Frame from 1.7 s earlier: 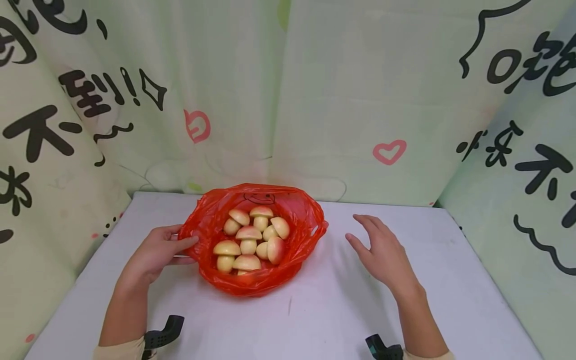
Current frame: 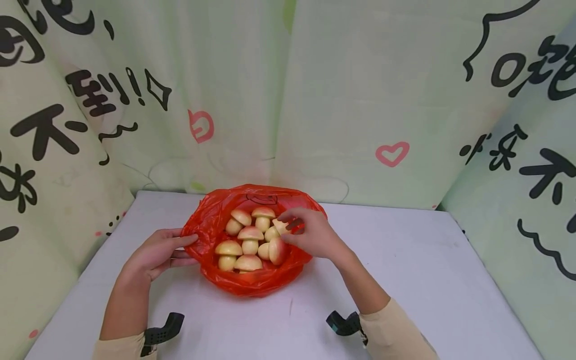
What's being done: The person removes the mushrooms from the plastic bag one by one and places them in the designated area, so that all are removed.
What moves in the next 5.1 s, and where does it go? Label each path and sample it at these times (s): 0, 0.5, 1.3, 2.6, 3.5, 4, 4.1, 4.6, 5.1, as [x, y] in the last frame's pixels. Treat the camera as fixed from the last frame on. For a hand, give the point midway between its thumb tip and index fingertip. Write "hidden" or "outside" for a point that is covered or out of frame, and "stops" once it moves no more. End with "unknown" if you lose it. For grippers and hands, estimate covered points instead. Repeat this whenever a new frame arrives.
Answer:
cream mushroom with pink cap: [274, 251] [274, 251] [269, 252] [268, 249] [278, 237] [284, 233] [286, 233] [298, 227] [315, 219]
right hand: [288, 227] [277, 237] [273, 246] [275, 246] [285, 236] [293, 230] [295, 229] [307, 223] [325, 214]

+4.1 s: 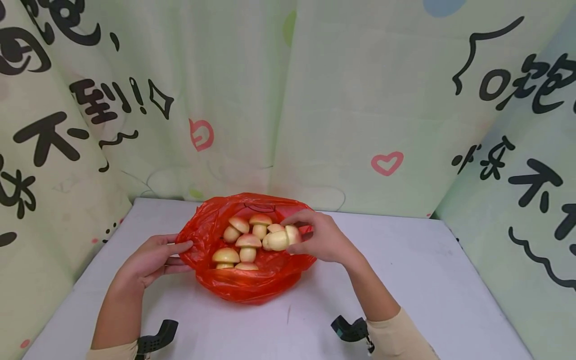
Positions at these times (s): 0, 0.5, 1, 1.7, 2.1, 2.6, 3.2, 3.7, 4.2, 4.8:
cream mushroom with pink cap: [284, 239] [296, 233] [313, 225] [338, 221] [344, 224] [351, 228] [353, 234] [352, 239] [352, 244] [349, 244]
right hand: [293, 235] [305, 229] [323, 220] [346, 215] [353, 216] [358, 220] [359, 227] [359, 231] [357, 235] [352, 235]

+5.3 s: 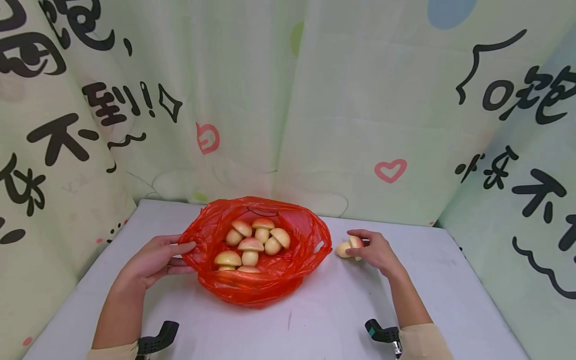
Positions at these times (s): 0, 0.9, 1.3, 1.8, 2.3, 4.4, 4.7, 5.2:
right hand: [353, 240] [353, 235] [355, 228] [355, 218] [351, 212] [284, 232] [273, 237] [263, 242]

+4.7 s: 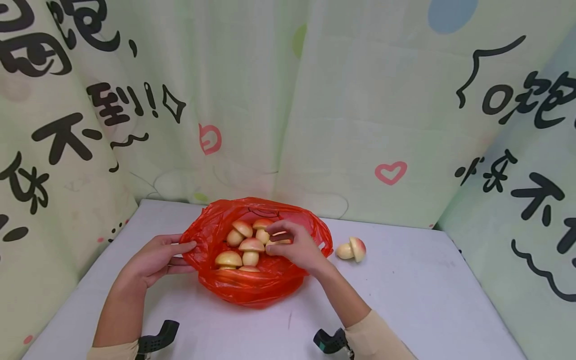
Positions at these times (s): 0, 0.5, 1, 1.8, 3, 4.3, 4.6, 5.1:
right hand: [274, 237] [264, 243] [261, 248] [258, 250] [259, 246] stops

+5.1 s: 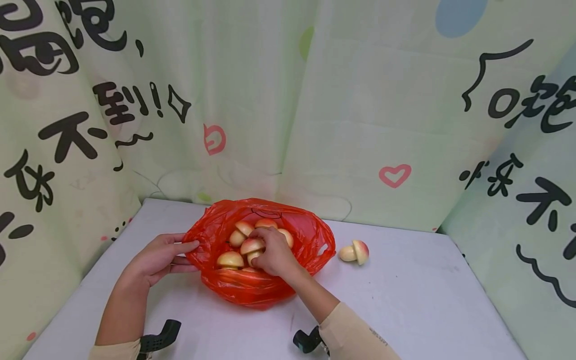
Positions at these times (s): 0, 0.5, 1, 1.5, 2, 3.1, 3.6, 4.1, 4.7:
cream mushroom with pink cap: [253, 251] [255, 248] [260, 246] [279, 242] [307, 239] [348, 250] [350, 260] [351, 265] [350, 270]
right hand: [258, 247] [261, 241] [266, 239] [285, 235] [314, 232] [355, 246] [355, 254] [356, 260] [356, 265]

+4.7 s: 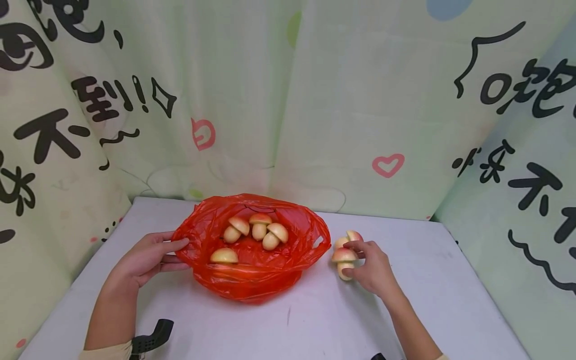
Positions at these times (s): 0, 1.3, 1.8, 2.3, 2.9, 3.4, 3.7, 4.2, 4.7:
right hand: [351, 257] [353, 257] [354, 253] [353, 240] [341, 234] [329, 229] [324, 226] [313, 220] [302, 220]

